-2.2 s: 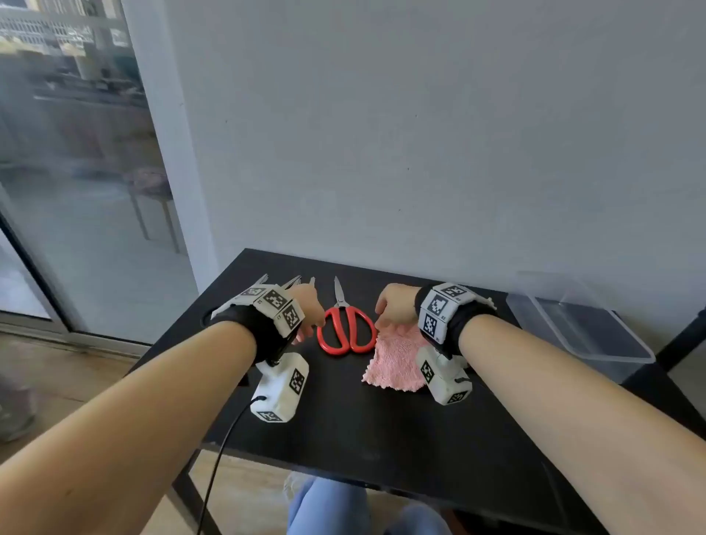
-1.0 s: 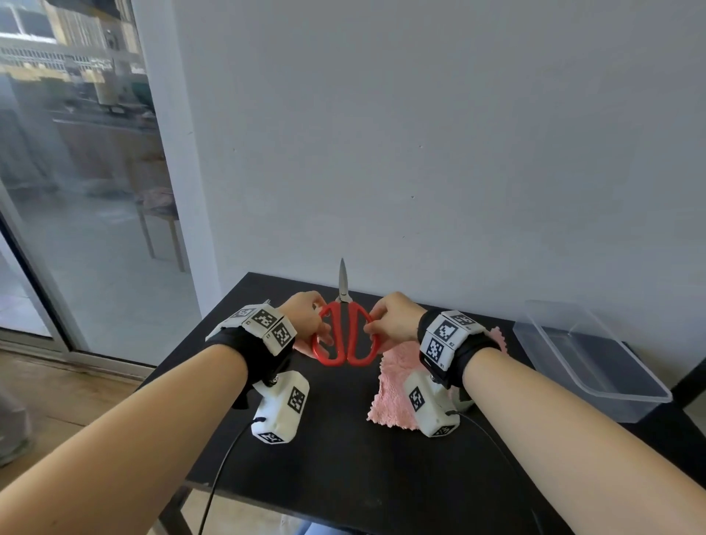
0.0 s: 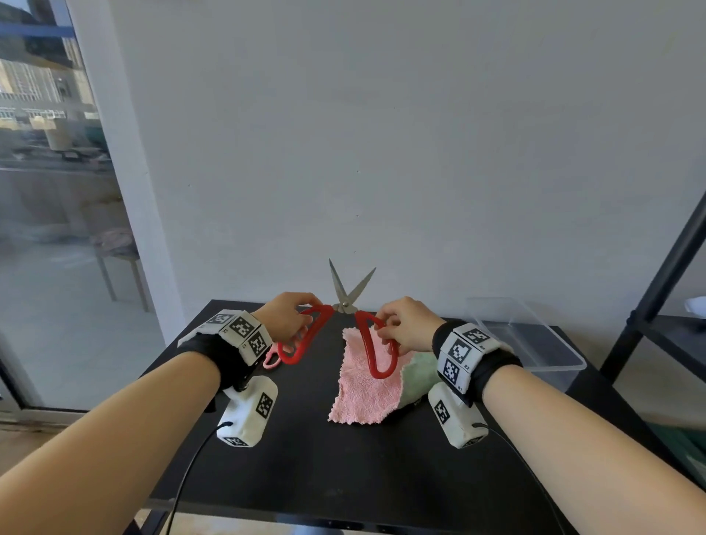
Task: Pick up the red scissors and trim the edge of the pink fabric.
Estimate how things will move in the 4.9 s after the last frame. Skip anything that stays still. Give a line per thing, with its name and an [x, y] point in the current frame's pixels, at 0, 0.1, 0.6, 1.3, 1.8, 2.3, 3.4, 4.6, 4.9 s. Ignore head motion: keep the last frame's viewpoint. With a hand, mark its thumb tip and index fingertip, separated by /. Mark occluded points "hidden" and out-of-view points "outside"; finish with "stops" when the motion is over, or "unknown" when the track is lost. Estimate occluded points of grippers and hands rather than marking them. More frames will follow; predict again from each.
red-handled scissors: [345, 310] [347, 310] [348, 290] [342, 285] [332, 290] [324, 302] [345, 330] [375, 339] [373, 334]
pink and green cloth: [384, 382] [384, 382] [384, 382] [384, 382] [384, 382] [384, 382] [394, 372] [400, 372] [400, 368]
left hand: [307, 316]/[321, 312] [310, 312]/[311, 317] [302, 288]/[289, 298] [307, 272]/[308, 280] [330, 285]/[331, 284] [329, 300]/[326, 296] [352, 328]/[350, 324] [382, 340]/[378, 333] [380, 336]/[376, 328]
right hand: [380, 330]/[374, 329] [380, 332]/[374, 329] [373, 328]/[370, 324] [360, 324]/[357, 320] [352, 329]/[348, 325] [361, 335]/[364, 338] [427, 356]/[432, 343] [390, 328]/[398, 332] [389, 329]/[392, 327]

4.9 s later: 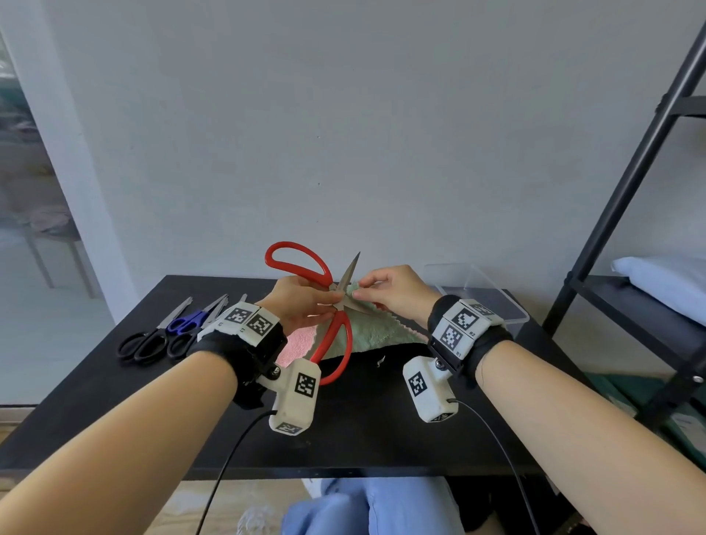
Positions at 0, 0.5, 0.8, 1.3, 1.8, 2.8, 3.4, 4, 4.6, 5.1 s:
red-handled scissors: [336, 297] [336, 292] [334, 291] [328, 286] [318, 285] [331, 301] [335, 297] [330, 294] [318, 281] [331, 282]
left hand: [344, 298]/[339, 292] [342, 291]/[334, 284] [339, 293]/[331, 283] [331, 286]/[325, 279] [323, 285]/[319, 278] [333, 300]/[331, 291] [339, 299]/[333, 287] [333, 295]/[329, 288] [318, 280]/[316, 276] [331, 281]/[332, 279]
right hand: [352, 290]/[355, 290] [341, 296]/[345, 291] [341, 296]/[341, 296] [344, 294]/[341, 296] [357, 301]/[353, 301] [368, 291]/[365, 291] [345, 299]/[345, 296] [360, 312]/[359, 306] [374, 304]/[374, 302] [360, 286]/[353, 286]

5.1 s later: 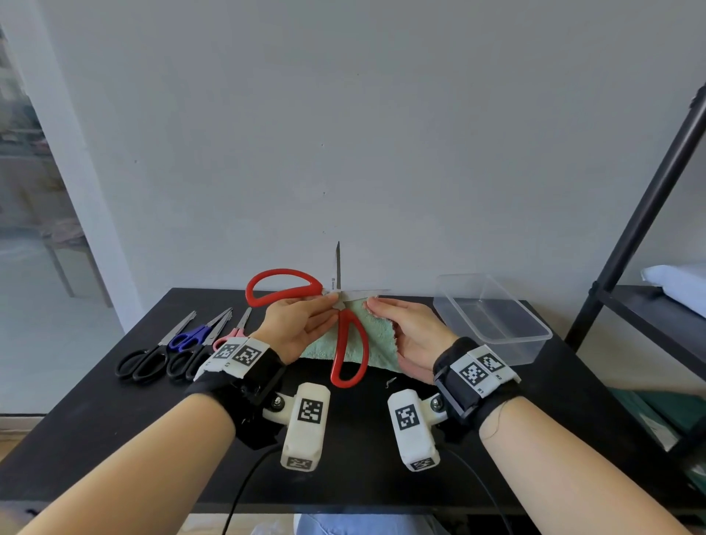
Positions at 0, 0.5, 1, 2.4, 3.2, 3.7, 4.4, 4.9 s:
red-handled scissors: [335, 298] [343, 291] [345, 296] [324, 297] [347, 298] [315, 304] stops
left hand: [335, 297]/[337, 295] [343, 293]/[345, 291] [343, 296]/[347, 296] [324, 297]/[328, 296] [346, 297]/[345, 295] [316, 306]/[317, 307] [320, 296]/[323, 305] [321, 297]/[323, 313]
right hand: [366, 302]/[360, 302] [359, 296]/[358, 295] [355, 303]/[357, 302] [391, 303]/[386, 300] [361, 298]/[352, 302] [405, 304]/[398, 304] stops

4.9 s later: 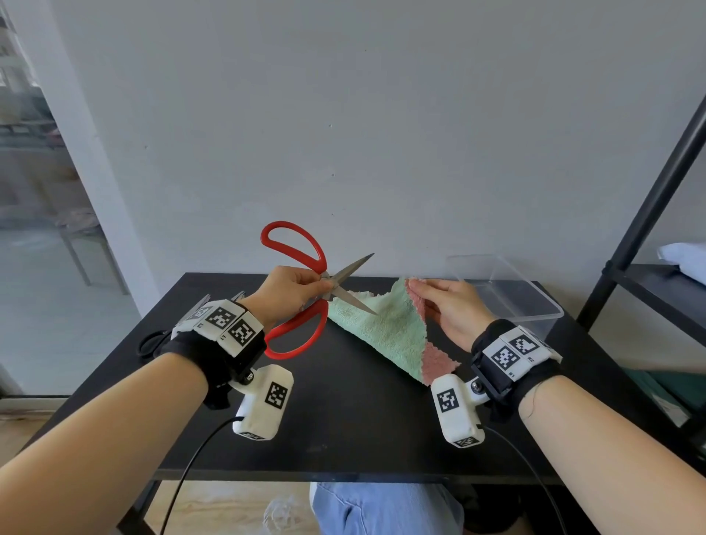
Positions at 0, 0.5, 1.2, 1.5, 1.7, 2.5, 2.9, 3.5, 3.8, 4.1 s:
red-handled scissors: [328, 285] [327, 281] [328, 266] [338, 267] [339, 277] [342, 284] [342, 287] [346, 283] [351, 291] [348, 293]
pink and green cloth: [393, 329] [394, 329] [387, 322] [384, 315] [383, 313] [378, 330] [379, 333] [381, 335] [389, 339] [385, 339]
left hand: [332, 277]/[334, 293] [329, 281]/[333, 284] [334, 277]/[341, 271] [330, 288]/[345, 269] [332, 296]/[349, 273] [319, 313]/[343, 271] [310, 313]/[342, 277] [314, 313]/[349, 269] [307, 305]/[349, 283] [321, 308]/[337, 308]
right hand: [410, 283]/[405, 281] [410, 284]/[405, 283] [402, 280]/[398, 278] [398, 271]/[389, 275] [397, 266]/[392, 272] [379, 295]/[378, 299] [385, 300]/[383, 301] [383, 298]/[380, 299] [392, 303]/[389, 301] [388, 305]/[385, 302]

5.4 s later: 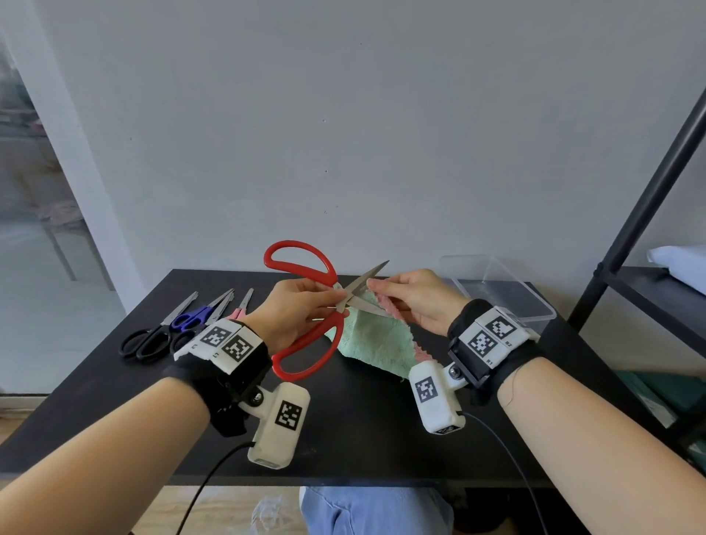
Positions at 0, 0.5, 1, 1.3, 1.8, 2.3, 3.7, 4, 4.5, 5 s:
red-handled scissors: [341, 298] [338, 292] [339, 295] [335, 296] [327, 296] [320, 296] [336, 261] [346, 238] stops
pink and green cloth: [378, 336] [379, 338] [380, 344] [379, 344] [382, 347] [381, 338] [375, 314] [375, 300] [374, 291] [371, 289]
left hand: [343, 294]/[341, 298] [343, 290]/[340, 292] [347, 296]/[340, 300] [342, 295]/[336, 296] [332, 293]/[329, 294] [327, 293]/[323, 296] [343, 255]/[337, 258] [351, 234]/[344, 236] stops
right hand: [369, 282]/[372, 297] [361, 301]/[358, 295] [349, 300]/[356, 318] [358, 304]/[359, 318] [371, 307]/[370, 313] [372, 288]/[369, 300] [386, 256]/[373, 272] [376, 238]/[370, 256] [366, 242]/[364, 241] [363, 242]/[359, 254]

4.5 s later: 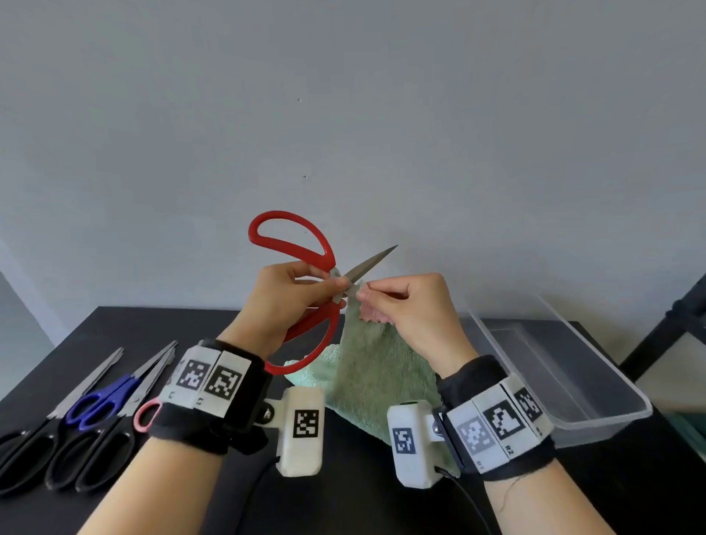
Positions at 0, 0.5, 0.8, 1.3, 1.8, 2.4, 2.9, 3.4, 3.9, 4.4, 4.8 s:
red-handled scissors: [339, 285] [333, 287] [331, 318] [339, 282] [325, 282] [323, 280] [320, 279] [301, 278] [321, 288] [310, 288] [311, 301]
pink and green cloth: [375, 370] [371, 376] [363, 398] [377, 367] [383, 367] [384, 359] [379, 356] [387, 340] [376, 368] [388, 364] [400, 344]
left hand: [346, 278]/[339, 283] [340, 281]/[331, 287] [339, 316]/[331, 319] [344, 279]/[336, 284] [330, 278]/[327, 282] [326, 274]/[328, 275] [323, 272]/[325, 275] [302, 271]/[308, 275] [326, 283]/[325, 286] [318, 282]/[317, 283] [321, 296]/[315, 300]
right hand: [363, 290]/[360, 287] [359, 297]/[352, 315] [358, 330]/[359, 324] [363, 293]/[366, 296] [373, 296]/[373, 299] [387, 277]/[391, 293] [397, 265]/[396, 281] [406, 259]/[401, 263] [359, 298]/[355, 301] [388, 289]/[386, 293] [416, 261]/[416, 261]

